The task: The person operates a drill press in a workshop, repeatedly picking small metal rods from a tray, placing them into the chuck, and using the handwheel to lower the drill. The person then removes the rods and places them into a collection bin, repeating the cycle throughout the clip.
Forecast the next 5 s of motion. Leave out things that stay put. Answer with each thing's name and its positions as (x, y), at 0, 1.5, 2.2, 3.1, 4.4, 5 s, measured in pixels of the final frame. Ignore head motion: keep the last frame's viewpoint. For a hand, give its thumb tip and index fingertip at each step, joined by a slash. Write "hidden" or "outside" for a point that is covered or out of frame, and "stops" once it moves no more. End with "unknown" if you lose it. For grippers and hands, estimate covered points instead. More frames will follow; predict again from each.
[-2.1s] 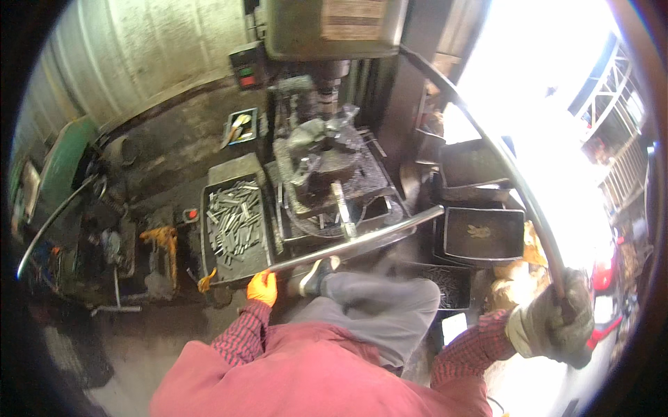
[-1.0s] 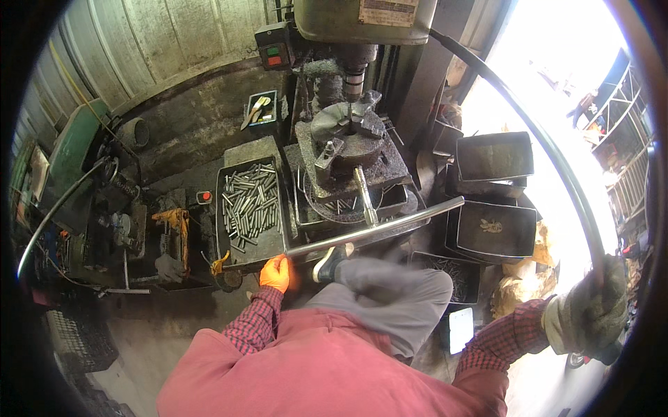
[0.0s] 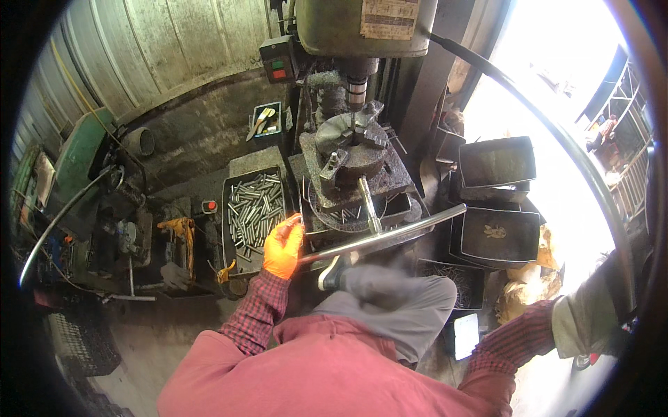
long steel drill press feed lever: (569, 144) (555, 124) stops
small metal rod: hidden (357, 124) (358, 126) (342, 122) (347, 125) (354, 124)
left hand: (296, 227)/(298, 217) (359, 130)/(350, 127) (355, 128)/(348, 125) (336, 114)/(335, 114) (346, 121)/(344, 121) (353, 130)/(343, 123)
right hand: (627, 255)/(644, 251) (435, 178)/(412, 185) (331, 270)/(327, 235) (446, 269)/(438, 260) (335, 276)/(336, 249) (372, 234)/(375, 222)

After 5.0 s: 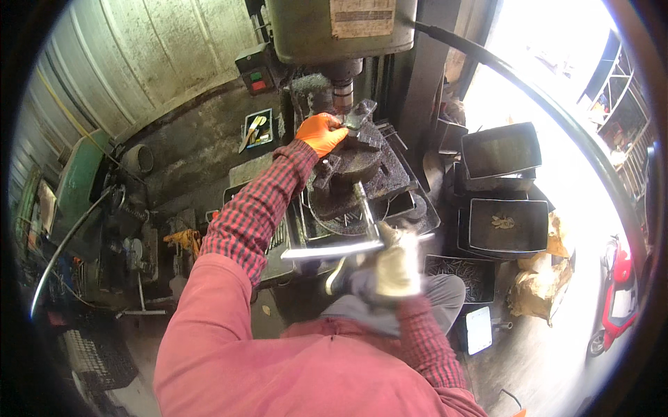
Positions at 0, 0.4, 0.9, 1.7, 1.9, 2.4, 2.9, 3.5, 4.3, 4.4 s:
small wooden-handled brush: (252, 132) (252, 132) (252, 132) (252, 132) (252, 132) (251, 133) (254, 140) (271, 129) (249, 130) (252, 132)
left hand: (347, 133)/(336, 125) (347, 131)/(336, 126) (348, 132)/(337, 128) (350, 135)/(340, 125) (329, 134)/(324, 122) (247, 147)/(236, 141) (245, 141)/(242, 142) (249, 136)/(253, 136) (239, 140)/(236, 138) (243, 142)/(239, 141)
right hand: (370, 240)/(374, 227) (375, 277)/(378, 227) (316, 299)/(306, 252) (399, 299)/(390, 272) (416, 216)/(433, 208) (413, 219)/(438, 221) (416, 208)/(442, 210) (420, 208)/(438, 210) (418, 200)/(442, 207) (418, 200)/(440, 205)

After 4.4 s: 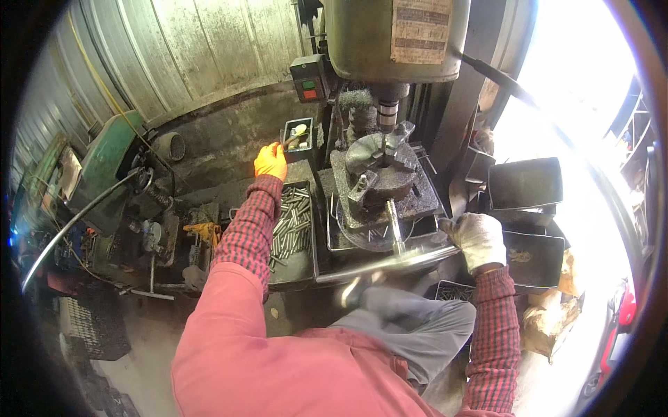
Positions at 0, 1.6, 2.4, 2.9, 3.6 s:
long steel drill press feed lever: (577, 148) hidden (541, 175) (536, 177) (530, 182)
left hand: (280, 146)/(276, 144) (306, 296)/(303, 294) (297, 306)/(294, 308) (277, 320)/(274, 325) (283, 314)/(279, 321)

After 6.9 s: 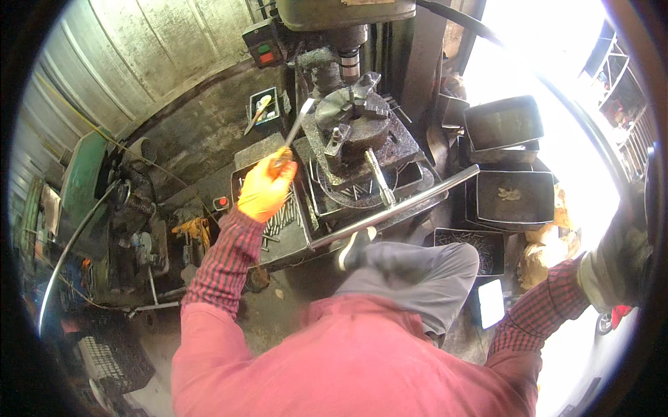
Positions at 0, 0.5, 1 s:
orange air blow gun: (281, 157) (306, 135) (301, 142)
left hand: (291, 165)/(285, 153) (315, 143)/(295, 147) (305, 151)/(285, 152)

